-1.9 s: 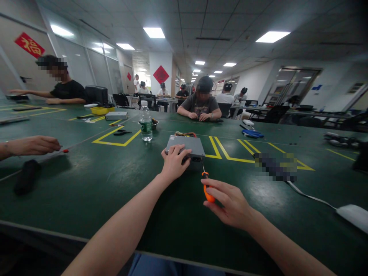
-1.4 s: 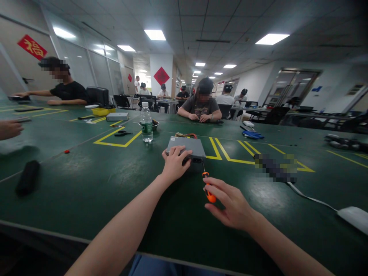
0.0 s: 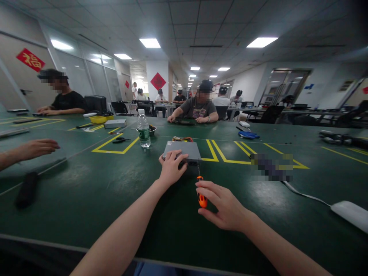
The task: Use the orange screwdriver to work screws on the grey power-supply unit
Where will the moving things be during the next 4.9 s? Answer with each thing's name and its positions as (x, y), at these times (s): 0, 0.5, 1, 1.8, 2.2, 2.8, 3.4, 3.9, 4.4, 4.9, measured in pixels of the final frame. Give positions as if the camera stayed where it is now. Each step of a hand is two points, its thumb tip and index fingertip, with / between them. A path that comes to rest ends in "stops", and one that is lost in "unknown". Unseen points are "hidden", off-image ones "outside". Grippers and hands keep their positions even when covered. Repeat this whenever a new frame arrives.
orange and black screwdriver: (201, 188) (200, 187) (198, 188) (194, 187) (189, 190) stops
right hand: (214, 208)/(209, 192) (214, 209)/(206, 193) (210, 207)/(208, 194) (208, 199)/(202, 190) (201, 213)/(199, 198) (200, 213)/(200, 199) (201, 215)/(199, 196) (203, 205)/(198, 200) (204, 204)/(203, 199) (202, 210)/(204, 204)

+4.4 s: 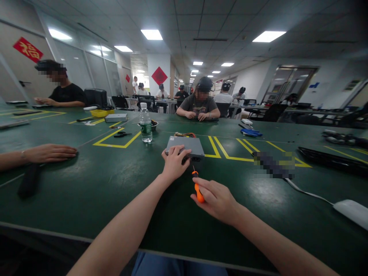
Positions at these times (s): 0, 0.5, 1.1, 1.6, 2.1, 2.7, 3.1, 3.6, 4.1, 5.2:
orange and black screwdriver: (197, 182) (195, 184) (194, 183) (193, 184) (193, 185) (210, 181) (209, 181) (212, 181) (209, 182) (208, 182)
right hand: (209, 198)/(208, 193) (207, 204)/(208, 198) (209, 205)/(205, 191) (204, 208)/(204, 193) (206, 208)/(201, 192) (224, 195)/(219, 185) (223, 195)/(217, 185) (224, 190)/(223, 186) (222, 198)/(217, 187) (221, 199)/(222, 191)

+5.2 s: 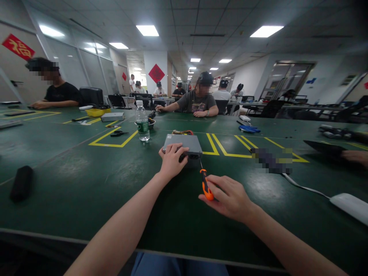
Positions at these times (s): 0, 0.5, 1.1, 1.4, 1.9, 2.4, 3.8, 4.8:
orange and black screwdriver: (205, 179) (205, 178) (206, 176) (209, 175) (207, 182) (206, 181) (206, 180) (197, 185)
right hand: (218, 197)/(218, 189) (220, 194)/(213, 183) (225, 191)/(218, 185) (224, 184)/(224, 181) (219, 176)/(217, 182) (218, 176)/(216, 181) (218, 175)/(217, 178) (210, 178)/(206, 182)

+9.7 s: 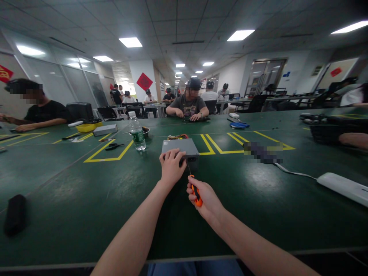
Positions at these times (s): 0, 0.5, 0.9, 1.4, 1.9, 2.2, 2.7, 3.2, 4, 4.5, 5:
orange and black screwdriver: (193, 186) (194, 185) (194, 185) (207, 187) stops

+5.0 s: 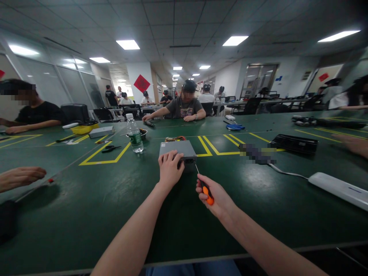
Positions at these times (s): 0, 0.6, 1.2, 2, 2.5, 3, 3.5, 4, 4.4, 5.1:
orange and black screwdriver: (204, 186) (205, 182) (210, 169) (239, 161) (240, 162) (219, 170) (213, 169) (217, 157) (221, 160) (211, 187)
grey power-supply unit: (178, 155) (178, 155) (180, 156) (212, 151) (215, 151) (189, 160) stops
left hand: (195, 162)/(196, 156) (195, 162)/(196, 156) (180, 155)/(175, 147) (212, 149)/(211, 148) unknown
right hand: (212, 176)/(213, 180) (215, 175)/(211, 176) (217, 161)/(216, 160) (245, 153)/(245, 152) (246, 153)/(245, 152) (224, 161)/(220, 160) (220, 160)/(216, 161) (225, 157)/(222, 153) (232, 162)/(233, 153) (222, 189)/(217, 181)

